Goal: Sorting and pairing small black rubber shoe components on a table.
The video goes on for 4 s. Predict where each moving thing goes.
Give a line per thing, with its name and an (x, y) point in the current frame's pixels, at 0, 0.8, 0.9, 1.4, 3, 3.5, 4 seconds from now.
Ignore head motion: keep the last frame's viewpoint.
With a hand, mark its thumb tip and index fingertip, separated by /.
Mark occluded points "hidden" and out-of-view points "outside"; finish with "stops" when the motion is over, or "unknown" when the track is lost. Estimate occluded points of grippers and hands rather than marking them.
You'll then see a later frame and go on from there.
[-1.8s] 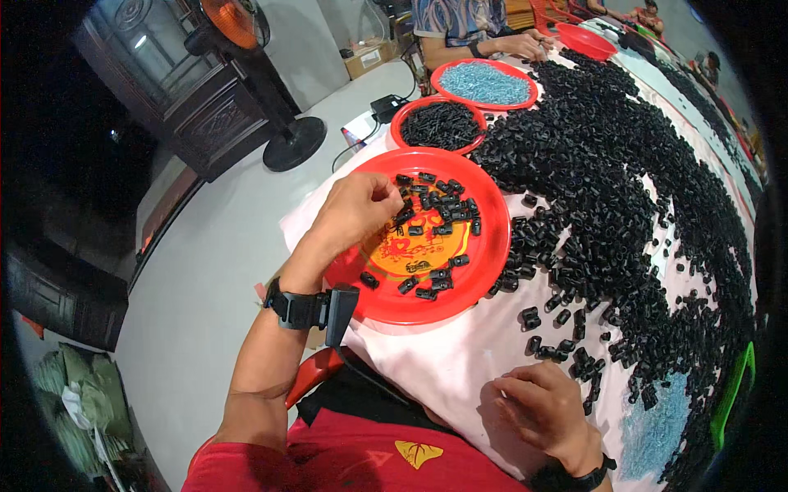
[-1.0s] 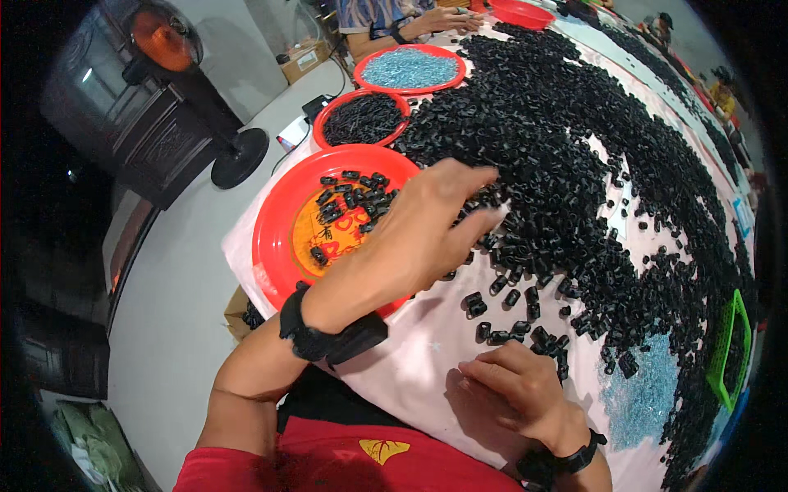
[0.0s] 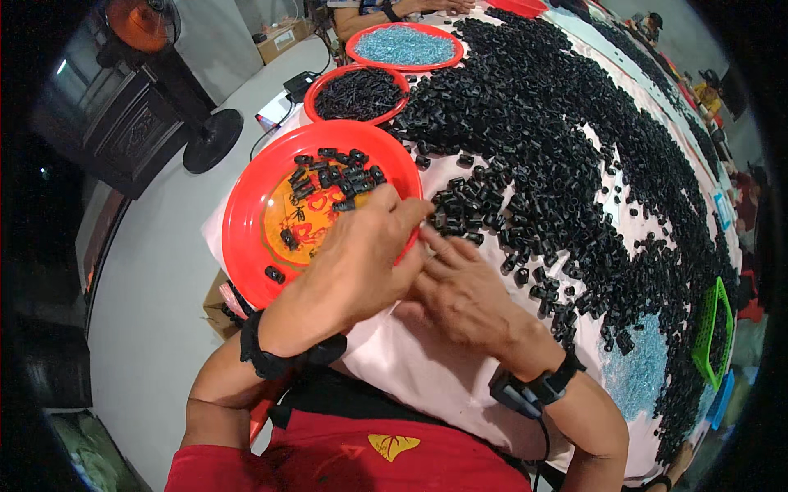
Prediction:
bunch of black rubber pieces: (465, 212) (486, 175) (522, 171) (528, 214) hidden hidden hidden
left hand: (410, 247)/(423, 203) (401, 276)/(420, 239) (405, 278)/(423, 245) (406, 286)/(415, 254) (532, 317)/(555, 304) (544, 305)/(556, 295) (527, 305)/(542, 285)
right hand: (406, 308)/(404, 258) (435, 232)/(431, 183) (463, 215)/(465, 171) (522, 221)/(530, 180) (674, 458)/(688, 446) unknown

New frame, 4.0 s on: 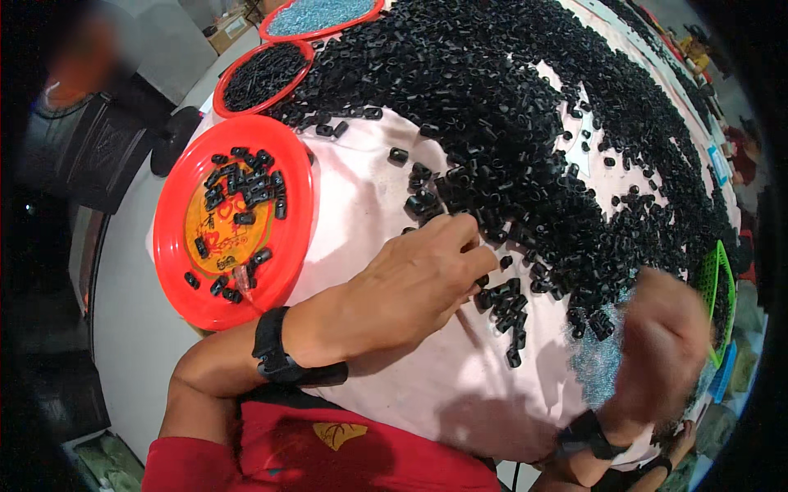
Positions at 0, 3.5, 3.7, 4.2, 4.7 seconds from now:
left hand: (461, 284)/(479, 259) (206, 347)/(220, 360) (443, 292)/(474, 259) (457, 279)/(475, 251) (478, 277)/(500, 254)
right hand: (613, 344)/(611, 317) (562, 314)/(569, 298) (565, 312)/(565, 293) (561, 291)/(562, 282) (546, 295)/(550, 282)

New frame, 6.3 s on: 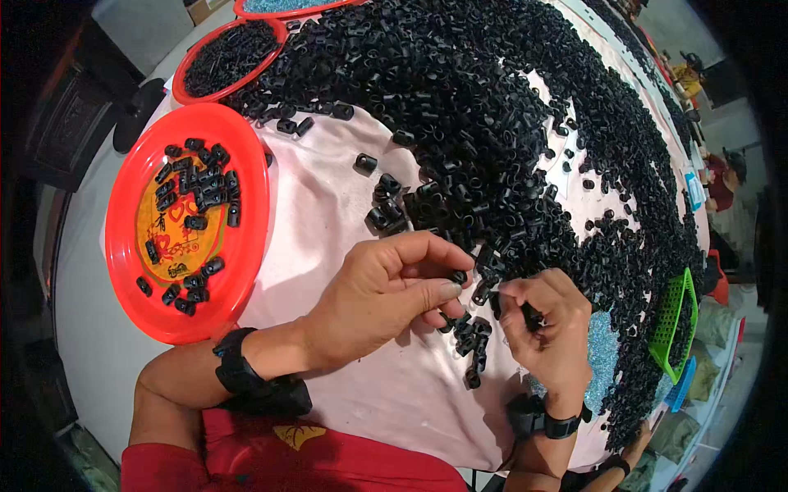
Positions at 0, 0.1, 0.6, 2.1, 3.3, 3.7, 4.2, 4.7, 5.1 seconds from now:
small black rubber piece: (458, 278) (461, 283) (467, 292) (467, 303) (473, 300) (471, 306) (464, 314) (467, 306) (466, 302)
small black rubber piece: (532, 316) (529, 307) (529, 306) (516, 331) hidden (515, 331) (514, 332) (513, 334) hidden
left hand: (452, 290)/(462, 268) (452, 294)/(464, 276) (461, 298)/(475, 280) (461, 313)/(472, 295) (461, 312)/(466, 300) (465, 314)/(466, 307) (456, 318)/(459, 309) (461, 313)/(461, 304) (464, 306)/(469, 304)
right hand: (512, 297)/(512, 289) (507, 293)/(509, 284) (504, 290)/(505, 279) (488, 307)/(481, 287) (484, 308)/(485, 288) (489, 318)/(484, 296) (481, 325)/(480, 308) (480, 321)/(478, 294) (467, 325)/(474, 287)

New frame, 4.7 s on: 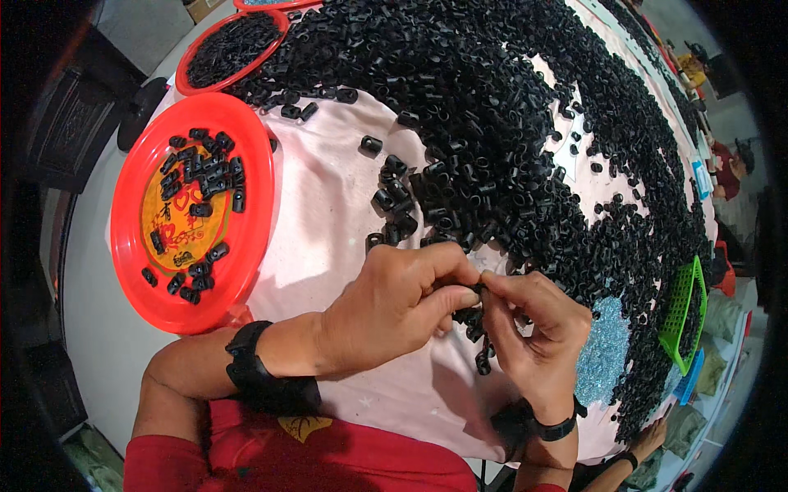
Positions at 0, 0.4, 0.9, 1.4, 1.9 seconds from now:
left hand: (470, 297)/(470, 288) (473, 289)/(478, 288) (468, 289)/(478, 285) (479, 285)/(485, 289) (482, 287)/(491, 307)
right hand: (490, 306)/(487, 277) (476, 309)/(483, 270) (457, 311)/(479, 262) (463, 308)/(484, 257) (463, 309)/(482, 261)

